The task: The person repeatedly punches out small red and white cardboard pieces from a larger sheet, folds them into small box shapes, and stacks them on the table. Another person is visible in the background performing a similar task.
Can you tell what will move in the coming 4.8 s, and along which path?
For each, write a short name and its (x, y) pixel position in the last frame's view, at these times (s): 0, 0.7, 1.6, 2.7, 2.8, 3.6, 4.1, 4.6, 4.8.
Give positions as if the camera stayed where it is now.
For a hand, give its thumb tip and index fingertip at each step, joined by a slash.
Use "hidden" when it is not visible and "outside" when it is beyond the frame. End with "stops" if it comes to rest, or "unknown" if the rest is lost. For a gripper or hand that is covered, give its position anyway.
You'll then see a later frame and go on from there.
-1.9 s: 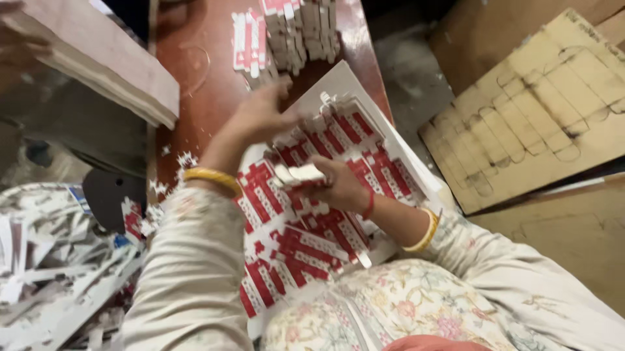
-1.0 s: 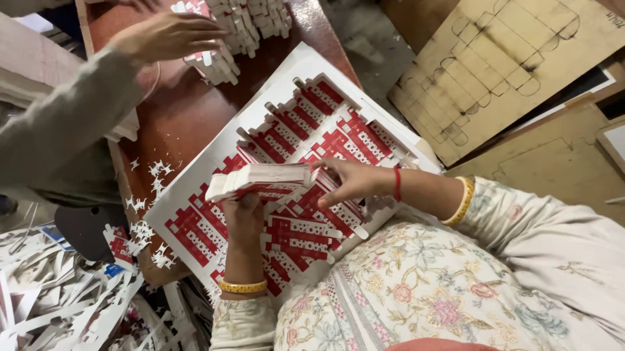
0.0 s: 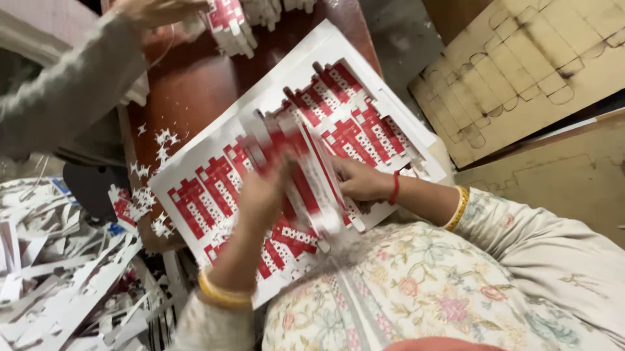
bundle of red and white carton blanks: (298, 175) (328, 193) (342, 202) (459, 146) (503, 138) (304, 202) (334, 243) (291, 260) (313, 222)
left hand: (287, 153)/(291, 169) (290, 224)/(260, 195) (336, 173)/(325, 128) (286, 145)/(268, 120) (288, 143)/(269, 122) (256, 275)/(214, 244) (271, 294)/(230, 280) (147, 277)/(182, 276) (175, 309)/(108, 312)
right hand: (325, 188)/(313, 168) (332, 196)/(319, 154) (331, 193)/(315, 157) (461, 170)/(472, 129) (508, 153)/(505, 112) (305, 188)/(275, 183) (313, 223)/(294, 227) (299, 259)/(242, 217) (308, 217)/(270, 188)

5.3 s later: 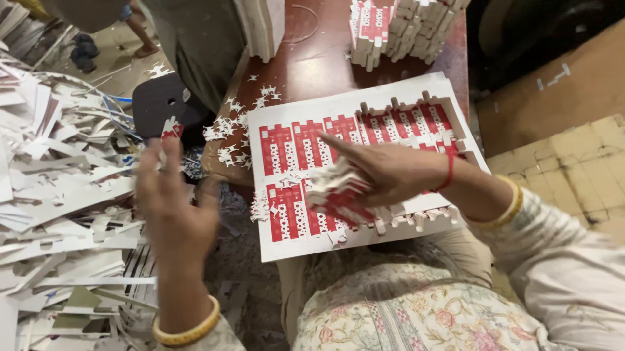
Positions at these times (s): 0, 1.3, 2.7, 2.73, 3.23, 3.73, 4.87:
bundle of red and white carton blanks: (342, 193) (325, 176) (333, 149) (354, 146) (357, 144) (372, 154) (382, 166)
left hand: (223, 183)/(179, 145) (279, 182)/(275, 188) (330, 171)/(328, 153) (331, 171)/(330, 153) (344, 169)/(338, 140) (354, 177)/(346, 170) (233, 179)/(237, 159)
right hand: (346, 207)/(317, 137) (352, 193)/(343, 147) (402, 169)/(398, 106) (386, 180)/(386, 110) (354, 172)/(372, 137) (375, 172)/(393, 135) (383, 208)/(392, 161)

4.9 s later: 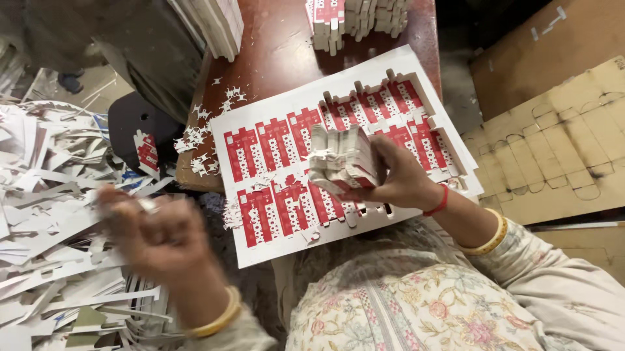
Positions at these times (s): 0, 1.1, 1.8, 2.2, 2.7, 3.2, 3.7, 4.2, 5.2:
bundle of red and white carton blanks: (344, 159) (341, 216) (341, 185) (354, 183) (355, 198) (345, 203) (346, 195) (348, 206) (318, 147)
left hand: (172, 203)/(175, 182) (322, 238)/(313, 247) (315, 217)/(296, 192) (337, 218)/(314, 203) (328, 203)/(315, 201) (320, 202)/(322, 210) (317, 206)/(315, 191) (321, 216)/(320, 210) (99, 285)/(93, 273)
right hand: (351, 202)/(353, 152) (368, 234)/(355, 195) (349, 220)/(351, 171) (362, 211)/(373, 165) (368, 215)/(372, 180) (366, 216)/(359, 182) (364, 211)/(359, 174) (371, 216)/(357, 184) (331, 180)/(324, 131)

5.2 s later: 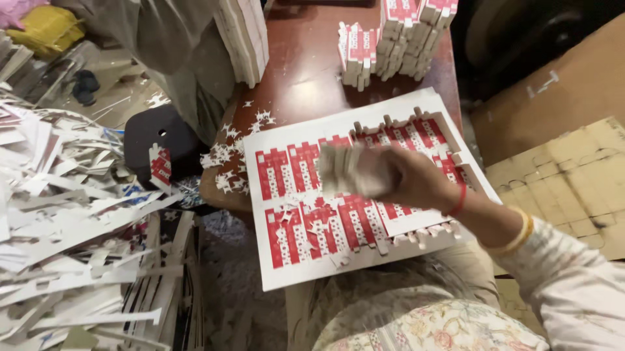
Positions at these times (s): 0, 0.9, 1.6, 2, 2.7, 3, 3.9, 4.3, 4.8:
bundle of red and white carton blanks: (356, 171) (282, 146) (301, 89) stops
bundle of red and white carton blanks: hidden hidden hidden hidden hidden hidden (332, 151) (320, 162) (316, 155)
stack of large die-cut printed sheets: (363, 190) (363, 190) (363, 190) (363, 190) (363, 190) (374, 184) (367, 184) (365, 191) (387, 176)
left hand: (120, 295)/(116, 281) (121, 249)/(140, 250) (189, 303)/(180, 292) (243, 249)/(243, 242) (358, 121)/(345, 126) (387, 119)/(355, 116) (348, 121)/(338, 116) (354, 136)/(341, 139) (368, 136)/(355, 126)
right hand: (366, 203)/(365, 156) (304, 169)/(285, 130) (286, 76)/(311, 72) (378, 141)/(367, 145) (360, 155)/(349, 150) (356, 155)/(347, 150) (314, 162)/(321, 160) (314, 176)/(319, 178) (310, 165)/(314, 165)

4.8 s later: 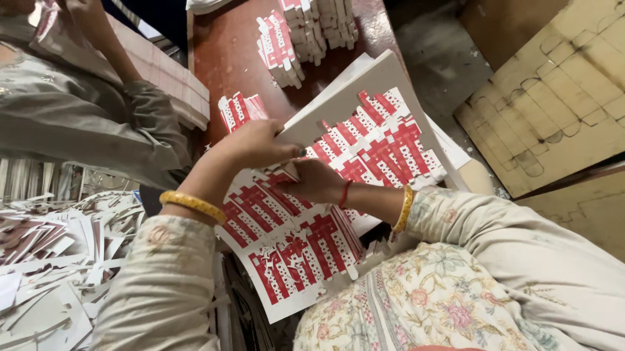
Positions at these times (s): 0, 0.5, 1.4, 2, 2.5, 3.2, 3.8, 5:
bundle of red and white carton blanks: (278, 175) (288, 176) (303, 177) (324, 192) (338, 256) (370, 239) (325, 185) (376, 215)
left hand: (303, 151)/(294, 139) (311, 144)/(287, 137) (301, 120)/(283, 84) (335, 248)/(313, 191) (328, 221)/(331, 208) (362, 243)/(356, 230) (331, 185)/(332, 177) (317, 220)/(276, 217)
right hand: (274, 189)/(282, 182) (284, 192)/(288, 175) (308, 195)/(304, 177) (327, 215)/(314, 186) (331, 289)/(314, 275) (367, 112)/(359, 116) (337, 149)/(328, 150) (375, 204)/(359, 209)

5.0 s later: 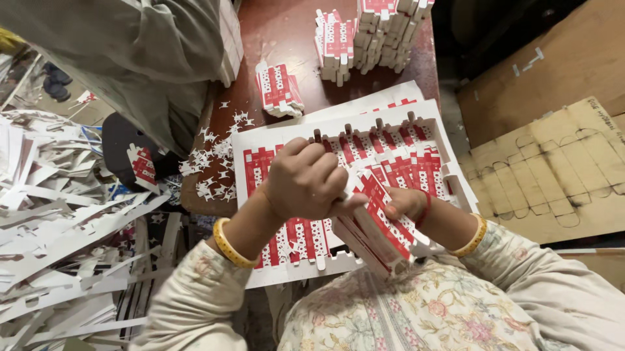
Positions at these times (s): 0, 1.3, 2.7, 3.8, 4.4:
bundle of red and white carton blanks: (376, 224) (378, 225) (365, 235) (359, 186) (363, 190)
left hand: (365, 199)/(317, 186) (339, 233)/(318, 222) (276, 213)/(279, 210) (346, 218)/(334, 202) (297, 206)/(286, 205)
right hand: (380, 213)/(360, 215) (389, 215)/(362, 218) (385, 245)/(364, 241) (376, 200)/(380, 170) (371, 192)/(371, 164)

